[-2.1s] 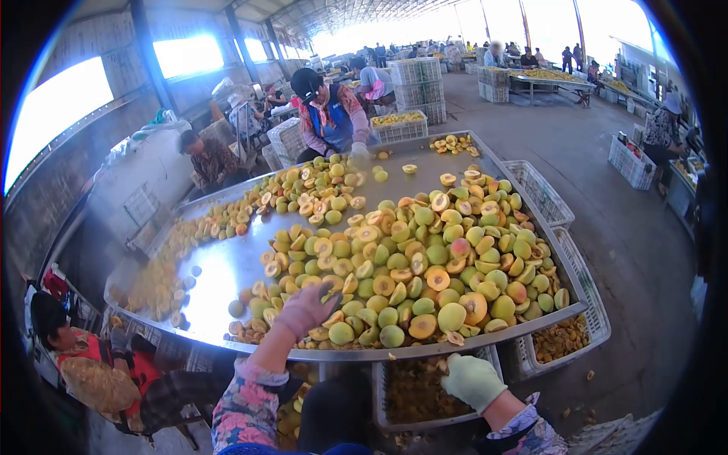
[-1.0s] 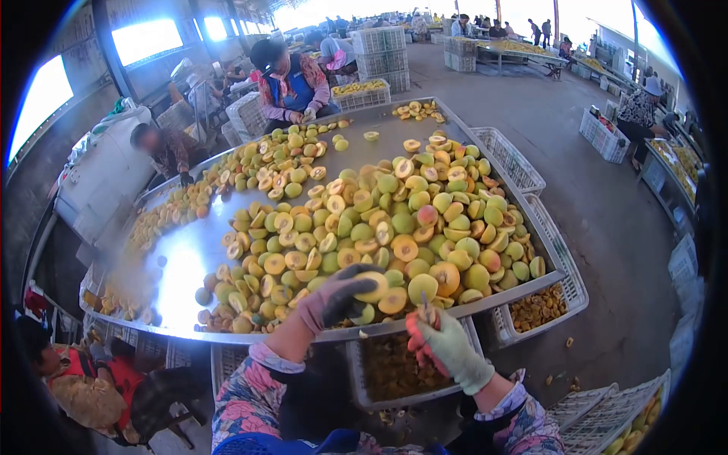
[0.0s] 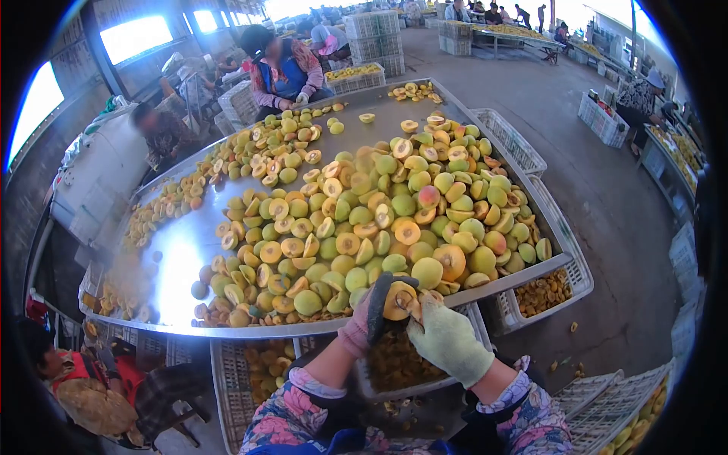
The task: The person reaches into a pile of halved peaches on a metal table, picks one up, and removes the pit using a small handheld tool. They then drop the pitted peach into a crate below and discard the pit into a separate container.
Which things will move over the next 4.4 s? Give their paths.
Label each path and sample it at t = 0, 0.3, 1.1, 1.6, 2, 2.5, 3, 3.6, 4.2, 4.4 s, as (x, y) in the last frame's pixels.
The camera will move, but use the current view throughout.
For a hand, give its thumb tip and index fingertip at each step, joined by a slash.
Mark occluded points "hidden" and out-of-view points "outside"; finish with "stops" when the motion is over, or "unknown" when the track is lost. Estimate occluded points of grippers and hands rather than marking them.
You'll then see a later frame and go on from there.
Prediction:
small pitting knife: (414, 308) (409, 310) (402, 322) (397, 320) (397, 321) (389, 325) (389, 334) (404, 333) (402, 352) (398, 345)
peach half: (398, 300) (397, 301) (398, 305) (393, 303) (393, 303) (389, 306) (393, 313) (372, 299) hidden hidden
left hand: (404, 298)/(407, 279) (394, 303)/(384, 273) (391, 283)/(403, 287) (400, 299)/(391, 275) (397, 296)/(392, 278) (375, 276)/(398, 288) (388, 299)/(396, 293) (362, 276)/(379, 275) (295, 307)/(285, 298) (330, 226)/(317, 211)
right hand: (415, 322)/(424, 310) (408, 327)/(418, 314) (390, 340)/(391, 343) (390, 341)/(394, 346) (392, 344)/(394, 344) (385, 347)/(384, 352) (388, 353)/(383, 360) (417, 348)/(423, 342) (408, 364)/(415, 352) (402, 357)/(412, 347)

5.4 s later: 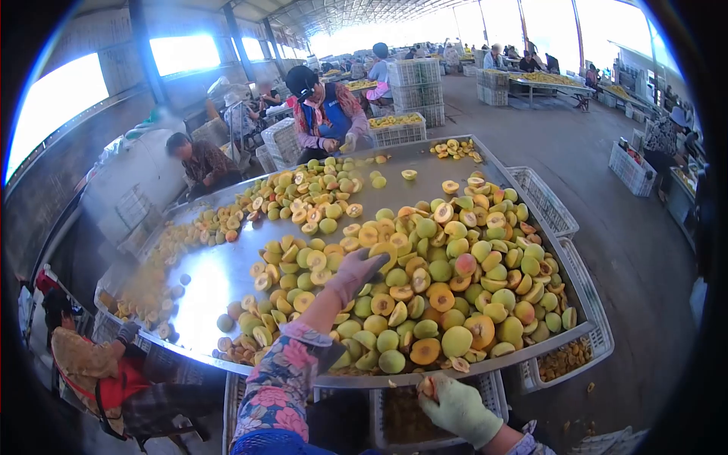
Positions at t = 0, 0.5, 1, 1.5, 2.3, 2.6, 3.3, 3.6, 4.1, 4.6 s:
small pitting knife: (428, 387) (428, 374) (447, 366) (461, 355) (429, 375) (420, 378) (417, 390) stops
peach half: (383, 256) (412, 364) (413, 355) (436, 365) (416, 366) (413, 366) (417, 371) (414, 378) (416, 378) (408, 371)
left hand: (385, 258)/(381, 255) (416, 365)/(407, 341) (411, 352)/(420, 335) (419, 351)/(435, 342) (422, 368)/(423, 347) (423, 365)/(417, 351) (421, 365)/(424, 354) (419, 364)/(430, 361) (427, 373)/(432, 363) (410, 363)/(419, 350)
right hand: (420, 398)/(431, 391) (423, 390)/(425, 390) (434, 376)/(435, 379) (443, 365)/(444, 360) (427, 389)/(437, 376) (414, 393)/(421, 382) (405, 405)/(405, 406) (411, 409)/(412, 411) (412, 410)/(417, 403) (419, 398)/(426, 388)

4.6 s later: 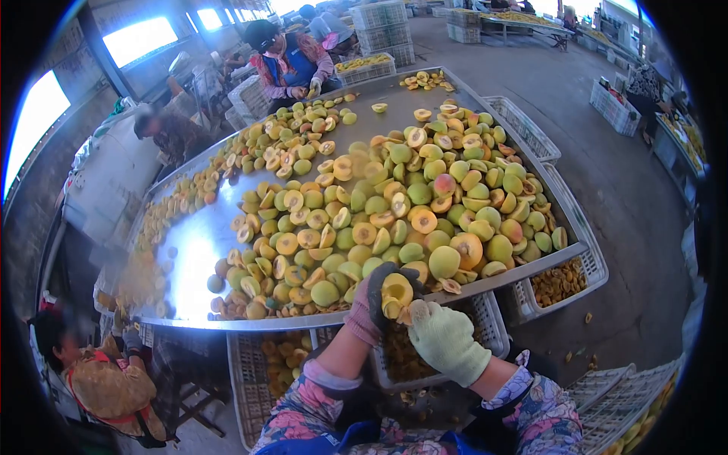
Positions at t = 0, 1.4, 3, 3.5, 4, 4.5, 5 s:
small pitting knife: (406, 316) (420, 329) (437, 295) (431, 296) (424, 294) (421, 299) (419, 309)
left hand: (396, 285)/(404, 271) (285, 317)/(278, 310) (407, 284)/(419, 272) (420, 291)/(429, 274) (416, 287)/(415, 266) (416, 292)/(413, 273) (411, 293)/(407, 275)
right hand: (412, 325)/(418, 314) (422, 343)/(434, 328) (430, 309)/(441, 300) (425, 300)/(433, 293) (422, 309)/(433, 300) (419, 315)/(427, 307) (412, 324)/(416, 321)

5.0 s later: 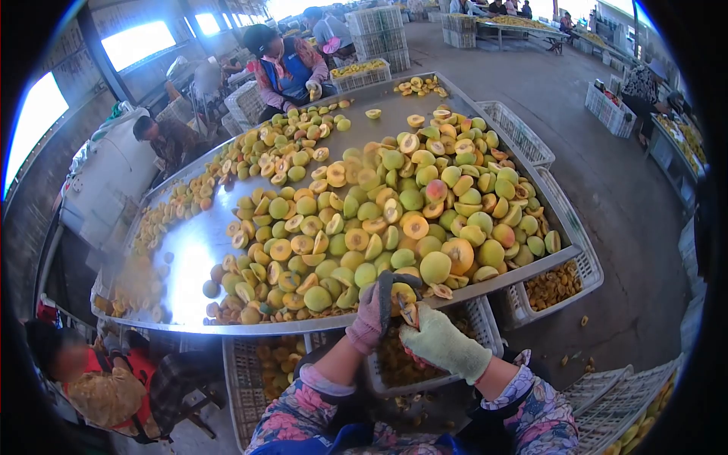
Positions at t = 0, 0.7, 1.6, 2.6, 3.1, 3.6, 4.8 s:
small pitting knife: (409, 314) (402, 320) (424, 333) (421, 338) (409, 325) (420, 311) (399, 324)
peach half: hidden hidden hidden hidden (328, 218) (386, 295) (390, 310)
left hand: (402, 298)/(398, 280) (409, 303)/(410, 283) (411, 295)/(412, 271) (316, 210)/(302, 197) (320, 212)/(329, 204) (377, 293)/(397, 278) (396, 298)/(391, 285)
right hand: (402, 329)/(406, 326) (396, 338)/(401, 337) (431, 348)/(436, 341) (422, 349)/(434, 341) (409, 336)/(420, 326) (417, 322)/(426, 312) (393, 340)/(397, 336)

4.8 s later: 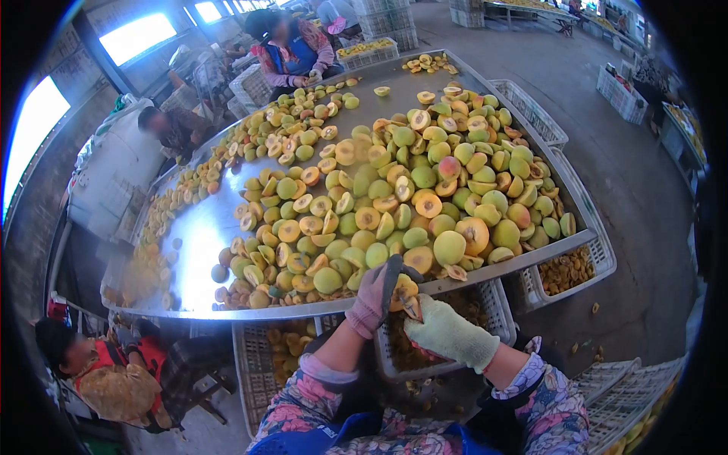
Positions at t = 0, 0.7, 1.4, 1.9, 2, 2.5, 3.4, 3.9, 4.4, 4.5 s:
small pitting knife: (412, 307) (412, 311) (407, 310) (406, 314) (408, 312) (423, 335) (416, 333) (416, 314) (416, 290) (421, 289)
peach half: hidden hidden hidden hidden hidden hidden hidden hidden (362, 240) (384, 263)
left hand: (408, 280)/(403, 265) (411, 282)/(408, 270) (410, 285)/(409, 264) (413, 281)/(409, 269) (412, 279)/(414, 272) (397, 260)/(415, 261) (289, 216)/(263, 195) (298, 201)/(290, 176) (340, 232)/(373, 213) (359, 245)/(395, 232)
right hand: (406, 324)/(410, 320) (407, 330)/(410, 328) (402, 330)/(405, 336) (404, 331)/(401, 339) (402, 333)/(401, 342) (431, 349)/(438, 337) (420, 346)/(433, 332) (411, 335)/(418, 329) (407, 308)/(420, 301) (412, 306)/(425, 299)

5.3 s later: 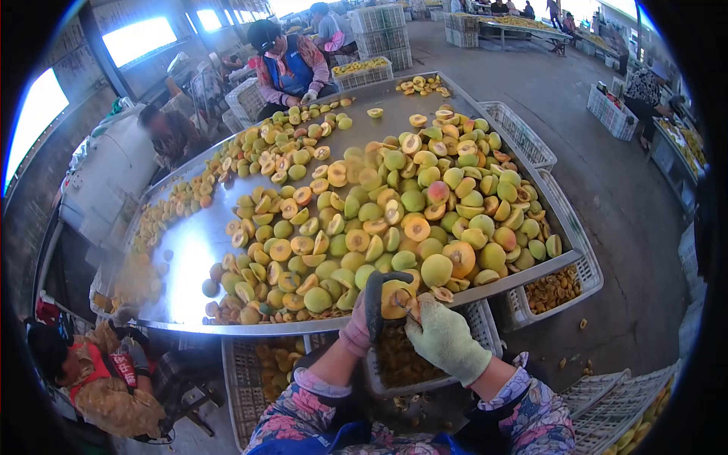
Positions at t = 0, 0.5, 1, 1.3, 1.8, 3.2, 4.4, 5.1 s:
small pitting knife: (414, 307) (405, 313) (399, 321) (398, 322) (393, 320) (418, 348) (449, 283) (419, 300)
peach half: hidden hidden hidden hidden hidden hidden (419, 297) (405, 291)
left hand: (410, 307)/(403, 280) (396, 299)/(389, 284) (395, 283)/(406, 290) (391, 279)/(405, 291) (398, 295)/(399, 280) (301, 217)/(283, 218) (394, 281)/(413, 269) (415, 294)/(408, 268)
right hand: (412, 322)/(422, 310) (405, 328)/(414, 313) (398, 338)/(403, 330) (392, 343)/(393, 342) (387, 347)/(388, 350) (423, 360)/(433, 351) (440, 292)/(432, 292) (419, 313)/(429, 304)

